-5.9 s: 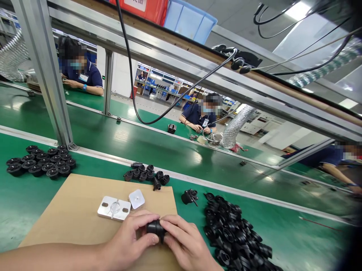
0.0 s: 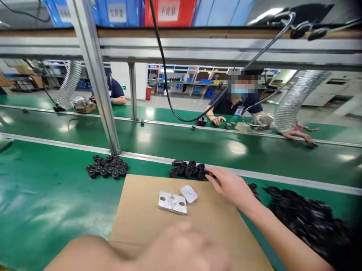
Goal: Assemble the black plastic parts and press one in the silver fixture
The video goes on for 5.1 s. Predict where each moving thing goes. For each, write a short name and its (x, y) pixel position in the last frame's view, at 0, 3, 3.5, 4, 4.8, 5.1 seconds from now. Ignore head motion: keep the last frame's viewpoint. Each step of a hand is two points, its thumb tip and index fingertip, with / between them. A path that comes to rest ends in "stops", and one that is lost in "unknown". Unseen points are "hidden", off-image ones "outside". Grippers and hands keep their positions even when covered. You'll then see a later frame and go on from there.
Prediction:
black cylindrical plastic body: hidden hidden hidden (228, 249) (218, 225) (217, 224)
right hand: (210, 175)/(206, 171) (195, 160)/(195, 155) (276, 186)/(285, 186) (275, 167)/(270, 168) (247, 240)/(237, 221) (246, 242)/(237, 224)

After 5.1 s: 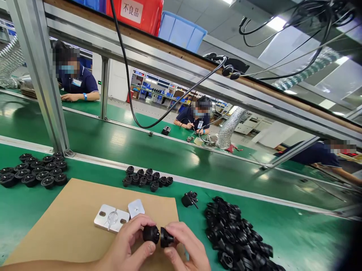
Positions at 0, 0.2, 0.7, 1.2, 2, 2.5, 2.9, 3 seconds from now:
black cylindrical plastic body: (150, 234) (151, 237) (151, 239) (150, 238) (152, 243) (153, 247) (152, 241) (152, 243)
black plastic cap with spout: (166, 238) (163, 239) (163, 240) (161, 240) (162, 244) (164, 250) (161, 245) (163, 245)
left hand: (152, 243)/(157, 229) (153, 247)/(156, 232) (153, 249)/(157, 233) (154, 249)/(158, 235) (155, 255)/(159, 238) (156, 257)/(161, 243) (155, 250)/(158, 235) (155, 253)/(159, 240)
right hand: (169, 251)/(165, 232) (168, 251)/(163, 231) (166, 253)/(163, 232) (165, 251)/(161, 235) (169, 256)/(165, 241) (168, 254)/(165, 254) (172, 251)/(163, 243) (165, 254)/(162, 239)

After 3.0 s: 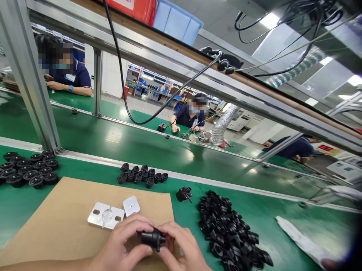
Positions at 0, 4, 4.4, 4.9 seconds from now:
right hand: (160, 247)/(157, 233) (163, 211)/(170, 199) (165, 208)/(167, 190) (178, 203)/(167, 199)

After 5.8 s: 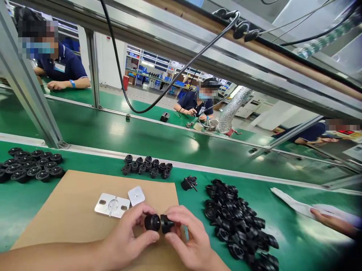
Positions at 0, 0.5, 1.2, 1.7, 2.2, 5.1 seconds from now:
black blocky component with shaft: (189, 183) (189, 183) (189, 183) (189, 183) (189, 183) (196, 188)
right hand: (168, 231)/(167, 218) (166, 233)/(165, 221) (167, 232)/(163, 221) (166, 229)/(164, 221) (169, 235)/(166, 223) (184, 193)/(195, 177)

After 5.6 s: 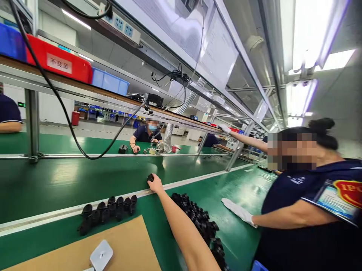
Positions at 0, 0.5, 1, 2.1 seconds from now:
black plastic cap with spout: hidden outside (135, 270) (137, 205)
right hand: (147, 176)/(149, 174) (145, 245)/(142, 236) outside (138, 210)/(136, 201)

